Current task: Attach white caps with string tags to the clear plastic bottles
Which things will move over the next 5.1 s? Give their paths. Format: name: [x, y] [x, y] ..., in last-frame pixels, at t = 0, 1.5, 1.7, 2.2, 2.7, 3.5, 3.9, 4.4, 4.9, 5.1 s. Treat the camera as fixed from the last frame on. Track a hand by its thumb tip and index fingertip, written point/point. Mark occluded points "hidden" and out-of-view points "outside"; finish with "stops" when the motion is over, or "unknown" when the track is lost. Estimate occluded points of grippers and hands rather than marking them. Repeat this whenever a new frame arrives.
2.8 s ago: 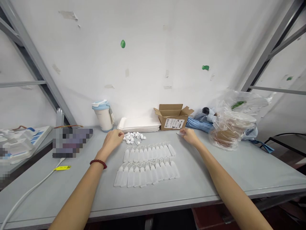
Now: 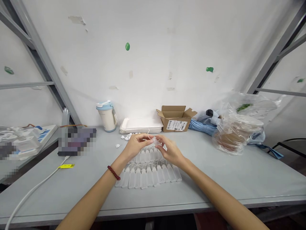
left hand: [154, 141]/[155, 138] [150, 138]/[150, 138] [151, 139]/[152, 139] [152, 141]/[151, 139] [156, 144]/[154, 141] [156, 144]/[153, 150] [155, 141]/[151, 152] [152, 138]/[150, 146] [152, 140]/[150, 144] [152, 137]/[152, 146]
right hand: [157, 145]/[154, 137] [153, 148]/[150, 144] [154, 147]/[152, 143] [156, 142]/[157, 139] [159, 138]/[159, 138] stops

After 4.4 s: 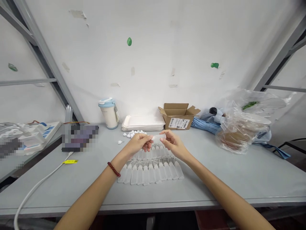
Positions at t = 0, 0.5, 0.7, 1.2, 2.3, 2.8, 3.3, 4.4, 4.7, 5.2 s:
clear plastic dropper bottle: [158, 138] [158, 139] [158, 139] [159, 140] [158, 139] [158, 140] [158, 141] [160, 141] [159, 140] [171, 130]
small white cap: [153, 139] [152, 138] [154, 138] [154, 140] [153, 139] [154, 140] [155, 141] [157, 142] [156, 140] [166, 127]
small white cap: [120, 142] [120, 142] [120, 142] [120, 142] [120, 142] [120, 142] [120, 142] [120, 142] [120, 142] [127, 140]
left hand: [154, 136]/[153, 144] [155, 137]/[152, 142] [154, 135]/[154, 143] [157, 138]/[154, 146] [154, 135]/[154, 144] [155, 136]/[154, 147] [156, 138]/[151, 149] [157, 140]/[153, 150] [154, 138]/[151, 146] [127, 140]/[124, 139]
right hand: [161, 138]/[160, 136] [162, 136]/[162, 140] [162, 136]/[161, 138] [162, 137]/[164, 143] [160, 139]/[161, 138] [160, 142]/[161, 143] [161, 140]/[166, 146] [162, 137]/[168, 146] [163, 135]/[168, 145] [173, 130]/[170, 132]

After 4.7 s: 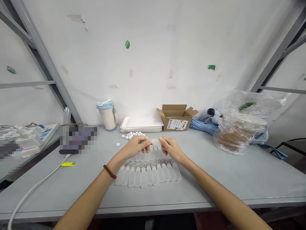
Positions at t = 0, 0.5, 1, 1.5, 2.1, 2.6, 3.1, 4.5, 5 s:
clear plastic dropper bottle: [157, 142] [168, 131] [169, 134] [168, 132] stops
clear plastic dropper bottle: hidden [174, 152] [174, 152] [174, 152] [176, 150] [165, 138] [155, 146] stops
small white cap: [153, 142] [164, 129] [165, 134] stops
small white cap: [118, 144] [125, 143] [131, 141] [137, 139] [142, 140] [144, 140] [148, 140] [150, 142] [151, 145]
left hand: [152, 140]/[149, 148] [125, 141]/[122, 140] [119, 147]/[121, 145] [139, 141]/[138, 138] [144, 143]/[141, 139] [146, 143]/[144, 138] [150, 143]/[147, 138] [152, 146]/[151, 144] [153, 145]/[153, 149]
right hand: [160, 137]/[165, 147] [171, 131]/[168, 133] [174, 135]/[172, 131] [173, 139]/[174, 141] [175, 149]/[180, 153] [165, 140]/[165, 139] [157, 148]/[153, 150] [159, 138]/[158, 142] [158, 139]/[157, 143]

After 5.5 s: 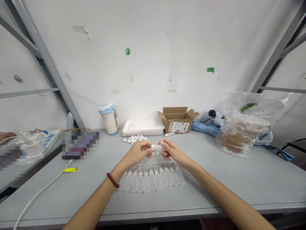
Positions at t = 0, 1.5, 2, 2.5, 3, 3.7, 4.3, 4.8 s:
clear plastic dropper bottle: [158, 148] [157, 146] [157, 146] [157, 147] [158, 148] [156, 149] [168, 137] [170, 139]
small white cap: [153, 147] [153, 146] [153, 147] [153, 147] [153, 149] [154, 149] [163, 137] [166, 138]
left hand: [156, 148]/[156, 150] [154, 145]/[152, 153] [154, 145]/[155, 154] [156, 149]/[154, 153] [157, 150]/[152, 152] [156, 146]/[154, 157] [125, 140]/[129, 135] [123, 143]/[128, 140]
right hand: [160, 141]/[160, 145] [160, 144]/[159, 149] [160, 143]/[160, 149] [161, 145]/[160, 149] [161, 144]/[163, 151] [160, 143]/[168, 152] [172, 136]/[170, 136] [174, 138]/[171, 136]

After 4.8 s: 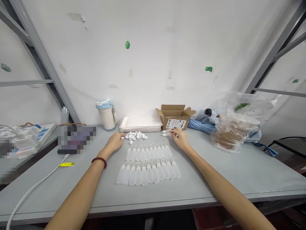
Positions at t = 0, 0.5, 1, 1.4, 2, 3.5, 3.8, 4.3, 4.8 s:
clear plastic dropper bottle: [169, 151] [169, 151] [169, 151] [168, 140] [156, 144] [152, 148] [152, 146] stops
small white cap: [122, 137] [124, 135] [138, 139] [145, 140] [151, 137] [150, 145] stops
left hand: [120, 139]/[126, 136] [123, 137]/[127, 134] [141, 141]/[139, 138] [147, 142]/[146, 139] [153, 140]/[151, 137] [151, 143]/[151, 143] [152, 141]/[147, 147] [153, 143]/[149, 146] [152, 141]/[150, 146]
right hand: [171, 134]/[168, 133] [171, 137]/[167, 139] [168, 148]/[175, 150] [166, 138]/[169, 140] [155, 148]/[156, 145] [150, 151]/[152, 148] [153, 146]/[153, 147] [155, 142]/[154, 145] [156, 140]/[159, 141]

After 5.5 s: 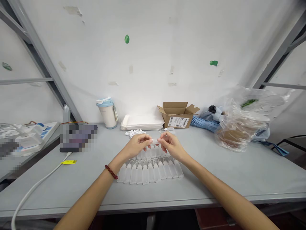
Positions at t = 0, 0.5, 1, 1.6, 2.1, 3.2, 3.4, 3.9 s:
clear plastic dropper bottle: [156, 141] [154, 142] [155, 141] [157, 143] [164, 134] [171, 133] stops
small white cap: [153, 141] [150, 141] [151, 140] [154, 143] [159, 133] [166, 133] stops
left hand: [154, 140]/[153, 144] [153, 136]/[149, 149] [153, 136]/[154, 145] [156, 141]/[152, 149] [141, 132]/[141, 135] [131, 139]/[131, 137] [131, 137]/[131, 138] [135, 136]/[135, 135]
right hand: [157, 139]/[161, 140] [155, 145]/[155, 141] [157, 140]/[155, 143] [157, 139]/[161, 148] [165, 133]/[166, 138] [174, 135]/[172, 131] [172, 135]/[172, 136] [167, 147]/[174, 149]

